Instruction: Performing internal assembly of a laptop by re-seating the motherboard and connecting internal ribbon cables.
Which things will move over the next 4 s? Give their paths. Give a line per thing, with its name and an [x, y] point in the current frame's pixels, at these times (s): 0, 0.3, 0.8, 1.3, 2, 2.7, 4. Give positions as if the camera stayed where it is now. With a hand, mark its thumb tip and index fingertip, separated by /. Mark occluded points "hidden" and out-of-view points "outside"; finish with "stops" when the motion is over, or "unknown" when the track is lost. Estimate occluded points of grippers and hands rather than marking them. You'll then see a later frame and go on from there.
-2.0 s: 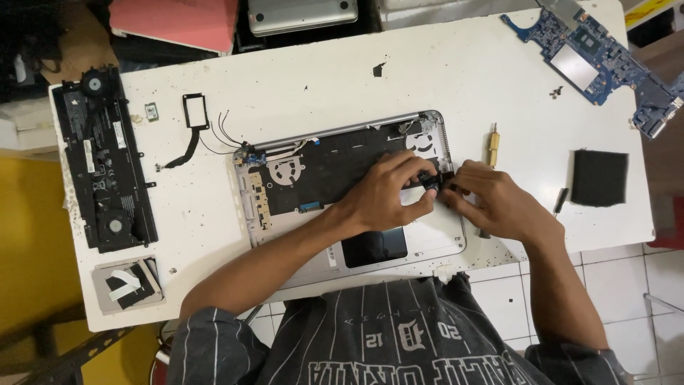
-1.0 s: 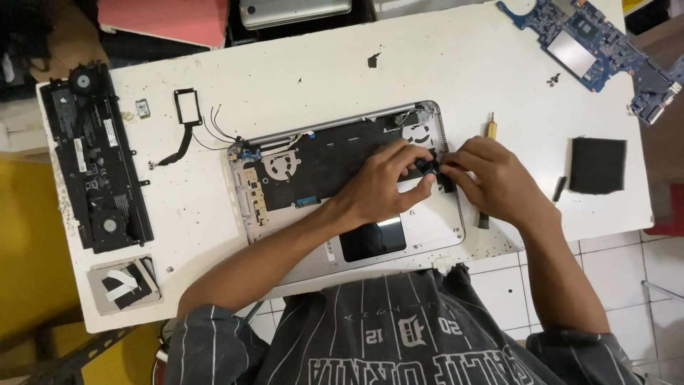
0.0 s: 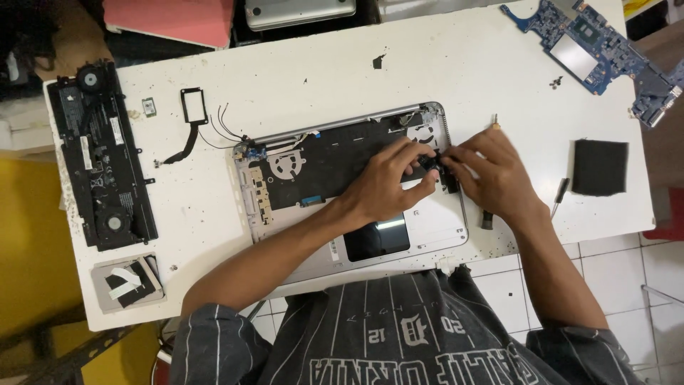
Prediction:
right hand: [444, 158]/[448, 157] [442, 158]/[446, 158] [446, 154]/[447, 153] [462, 150]/[453, 148] [445, 157]/[445, 159] [442, 165]/[444, 157] [448, 175]/[445, 166]

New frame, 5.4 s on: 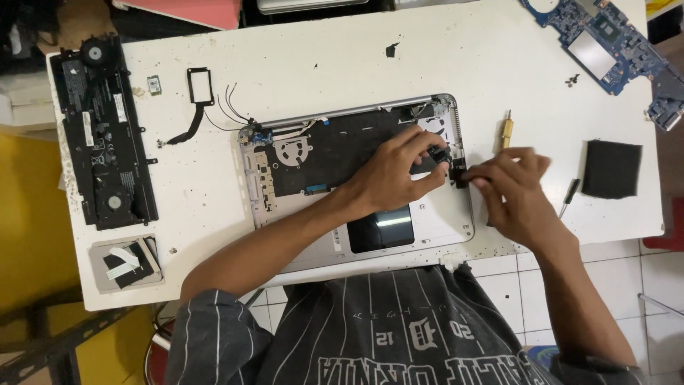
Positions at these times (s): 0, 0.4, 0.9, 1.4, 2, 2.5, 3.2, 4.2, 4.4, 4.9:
small blue circuit board: [439, 155] [440, 156] [440, 154] [438, 153] [430, 191] [372, 173] [373, 172] [378, 178] stops
left hand: [445, 169]/[445, 150] [445, 170]/[445, 151] [445, 168]/[445, 146] [444, 167]/[443, 146] [431, 200]/[435, 182] [377, 182]/[380, 163] [374, 182]/[374, 153] [378, 189]/[374, 161] stops
right hand: [475, 182]/[466, 179] [485, 162]/[486, 173] [471, 157]/[474, 156] [471, 147]/[472, 150] [457, 177]/[459, 179] [461, 142]/[462, 143] [393, 159]/[386, 155] [394, 151]/[387, 155] [389, 157]/[383, 157] [381, 168]/[374, 164]

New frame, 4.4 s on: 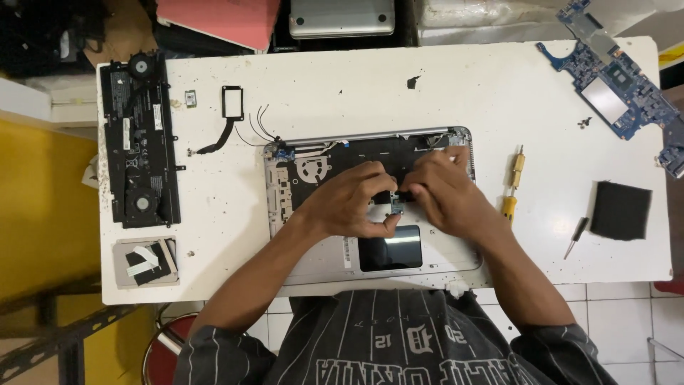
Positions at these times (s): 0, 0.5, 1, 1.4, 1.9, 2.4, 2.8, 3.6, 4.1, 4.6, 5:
small blue circuit board: [397, 202] [397, 203] [395, 199] [390, 197] [390, 188] [391, 183] [398, 182] [398, 184] [393, 176] stops
left hand: [392, 211]/[394, 186] [396, 208]/[396, 187] [391, 207]/[395, 185] [390, 204]/[391, 182] [389, 197]/[389, 178] [393, 194]/[390, 174] [404, 197]/[400, 167] [404, 197]/[398, 165] [396, 189]/[390, 156] [395, 191]/[391, 159] [393, 188]/[386, 155]
right hand: [410, 186]/[404, 184] [402, 195]/[395, 190] [407, 194]/[402, 188] [391, 206]/[389, 197] [414, 186]/[412, 183] [404, 181]/[400, 182] [399, 185]/[392, 199] [407, 181]/[392, 186] [427, 198]/[411, 195] [413, 183]/[403, 190] [407, 186]/[396, 195]

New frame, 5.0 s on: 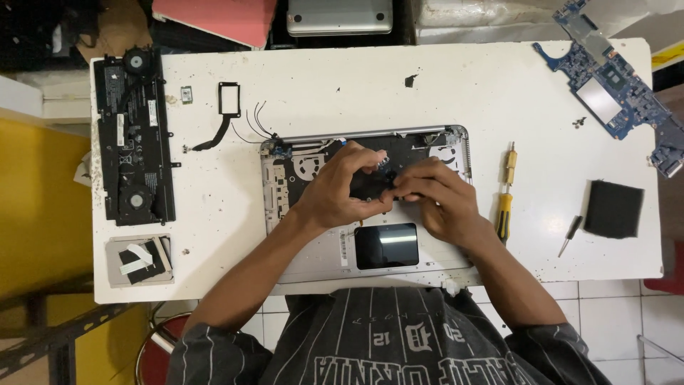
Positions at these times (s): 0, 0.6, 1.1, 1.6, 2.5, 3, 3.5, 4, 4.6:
small blue circuit board: [388, 176] [389, 176] [387, 178] [386, 177] [389, 174] [394, 179] [386, 184] [389, 196] [388, 191]
open silver laptop chassis: [369, 203] [369, 203] [369, 203] [369, 203] [369, 203] [369, 203] [369, 207] [370, 205] [367, 166]
left hand: [392, 186]/[385, 153] [389, 185]/[386, 157] [394, 186]/[385, 160] [396, 184]/[389, 160] [397, 186]/[379, 158] [394, 186]/[386, 163] [390, 193]/[379, 169] [392, 208]/[387, 183] [392, 208]/[383, 173]
right hand: [406, 184]/[396, 193] [407, 183]/[399, 188] [402, 193]/[388, 190] [400, 193]/[386, 192] [436, 181]/[419, 183] [419, 187]/[406, 187] [417, 147]/[417, 140] [372, 137]/[383, 132] [372, 94]/[381, 88]

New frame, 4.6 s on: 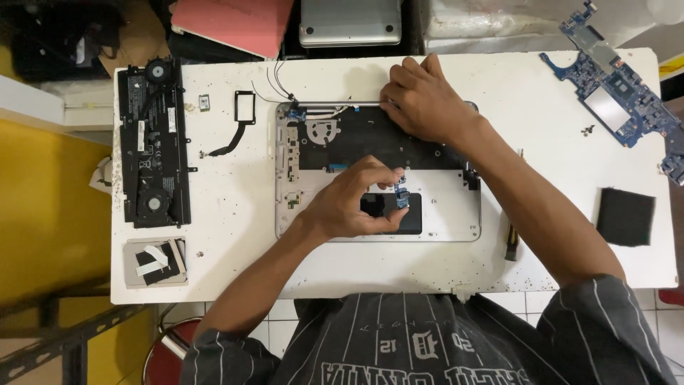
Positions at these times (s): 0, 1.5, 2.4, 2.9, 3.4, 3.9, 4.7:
small blue circuit board: [401, 194] [394, 178] [401, 187] stops
open silver laptop chassis: [377, 171] [379, 125] stops
left hand: [404, 210]/[397, 176] [401, 188]/[391, 163] [404, 198]/[399, 172] [404, 197]/[399, 171] [401, 195]/[394, 167] [402, 199]/[394, 167] [402, 199]/[398, 171]
right hand: [383, 101]/[392, 96] [433, 166]/[417, 177] [411, 181]/[402, 176] [410, 177]/[406, 177] [414, 178]/[401, 175] [403, 189]/[398, 187] [416, 180]/[405, 182]

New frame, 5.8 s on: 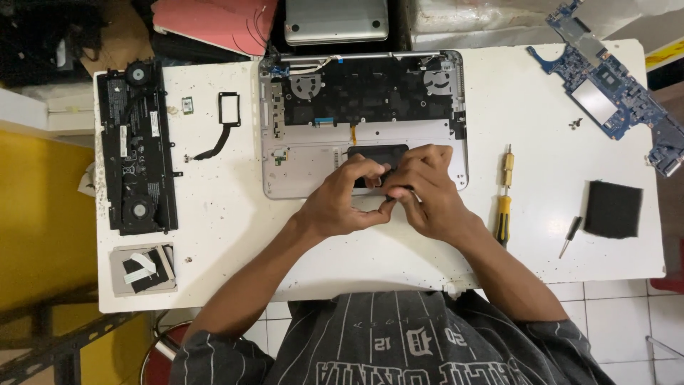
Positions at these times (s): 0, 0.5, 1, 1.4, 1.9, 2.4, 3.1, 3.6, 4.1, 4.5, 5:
right hand: [390, 192]/[386, 193] [387, 199]/[382, 200] [396, 188]/[389, 188] [394, 197]/[383, 194] [406, 185]/[397, 181] [399, 169]/[400, 171] [389, 178]/[391, 181] [389, 193]/[384, 190] [385, 185]/[389, 179] [399, 168]/[403, 168] [386, 179]/[388, 177]

